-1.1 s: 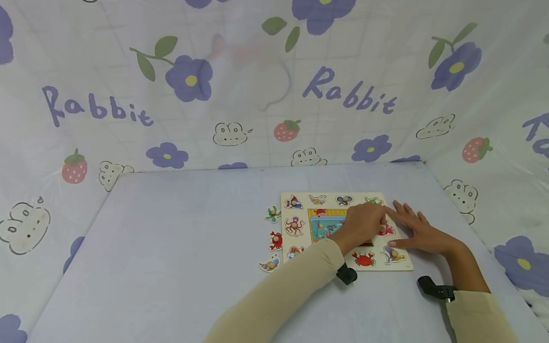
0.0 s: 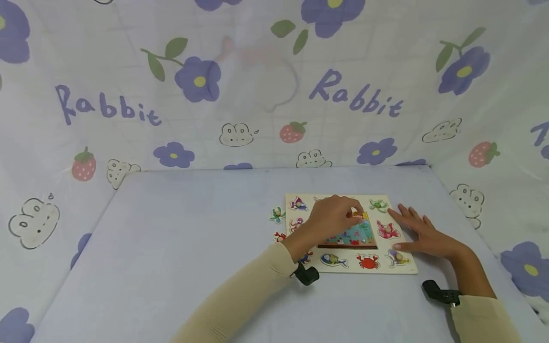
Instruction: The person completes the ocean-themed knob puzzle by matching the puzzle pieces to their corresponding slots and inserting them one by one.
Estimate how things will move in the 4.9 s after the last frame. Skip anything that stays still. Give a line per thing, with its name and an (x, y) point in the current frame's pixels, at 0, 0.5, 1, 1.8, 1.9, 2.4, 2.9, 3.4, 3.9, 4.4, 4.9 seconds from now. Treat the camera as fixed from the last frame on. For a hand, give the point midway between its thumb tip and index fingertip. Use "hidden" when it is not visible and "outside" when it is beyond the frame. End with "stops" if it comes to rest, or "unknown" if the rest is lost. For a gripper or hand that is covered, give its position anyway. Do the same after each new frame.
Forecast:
green turtle puzzle piece: (277, 214) (277, 214) (277, 214) (277, 214) (277, 214) (277, 214) (271, 213) (269, 213) (265, 214) stops
left hand: (359, 213) (329, 213) (302, 209) (283, 208) (283, 209) (284, 210) (276, 210) (275, 210) (271, 208) stops

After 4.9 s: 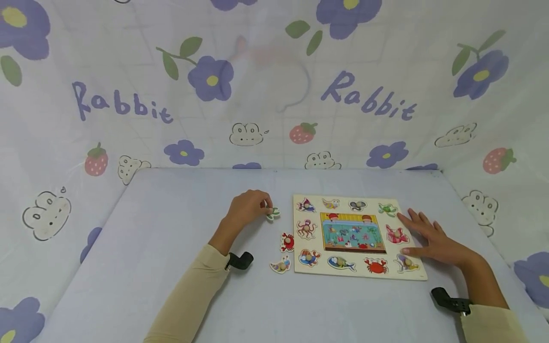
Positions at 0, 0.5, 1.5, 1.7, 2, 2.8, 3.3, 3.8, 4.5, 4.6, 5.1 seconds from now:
green turtle puzzle piece: (272, 212) (278, 212) (324, 213) (332, 212) (351, 210) (385, 209) stops
left hand: (277, 207) (281, 208) (324, 208) (332, 207) (348, 206) (375, 206) (379, 205) (384, 204) stops

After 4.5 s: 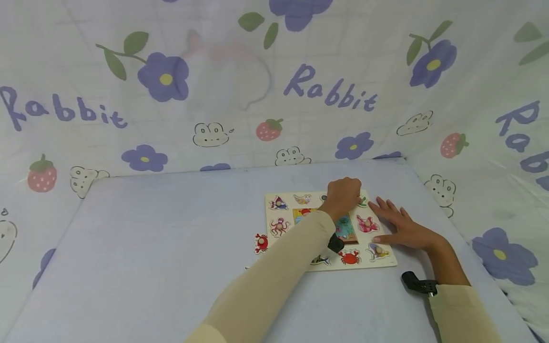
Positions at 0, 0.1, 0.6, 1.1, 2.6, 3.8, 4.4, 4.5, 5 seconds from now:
left hand: (356, 196) (356, 197) (355, 197) (355, 197) (336, 203) (278, 219) (265, 229) (265, 231) (266, 236)

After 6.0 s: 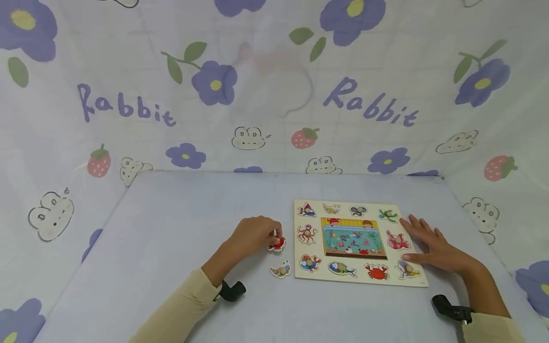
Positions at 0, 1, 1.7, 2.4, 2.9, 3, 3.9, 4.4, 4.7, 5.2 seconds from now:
red crab puzzle piece: (277, 243) (272, 240) (271, 242) (273, 242) (281, 242) (282, 242) (331, 251) (360, 258) (371, 265) (381, 269)
left hand: (284, 236) (276, 236) (276, 236) (277, 236) (285, 236) (286, 236) (331, 245) (355, 252) (366, 257) (376, 261)

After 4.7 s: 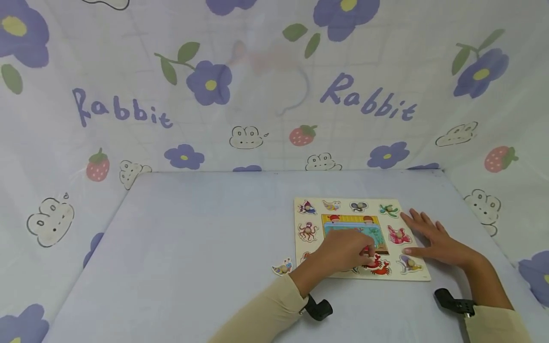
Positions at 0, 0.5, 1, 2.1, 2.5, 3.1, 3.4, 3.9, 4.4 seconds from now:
red crab puzzle piece: (372, 261) (382, 265) stops
left hand: (367, 254) (377, 257) (377, 259) (379, 259) (378, 258) (377, 259) (378, 258) (376, 251) (346, 248)

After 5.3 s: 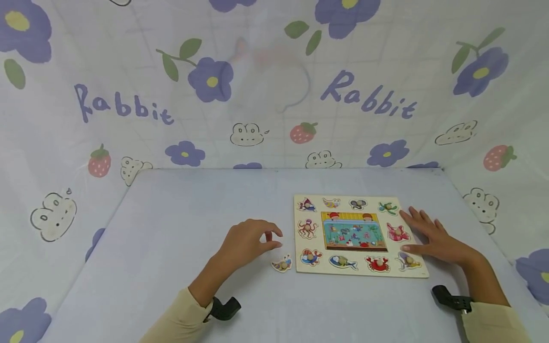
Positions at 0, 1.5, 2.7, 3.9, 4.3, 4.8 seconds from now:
yellow and blue sea snail puzzle piece: (282, 264) (283, 264) (283, 237) (320, 202) (326, 203) (331, 202)
left hand: (286, 235) (289, 258) (290, 234) (323, 201) (328, 200) (334, 201)

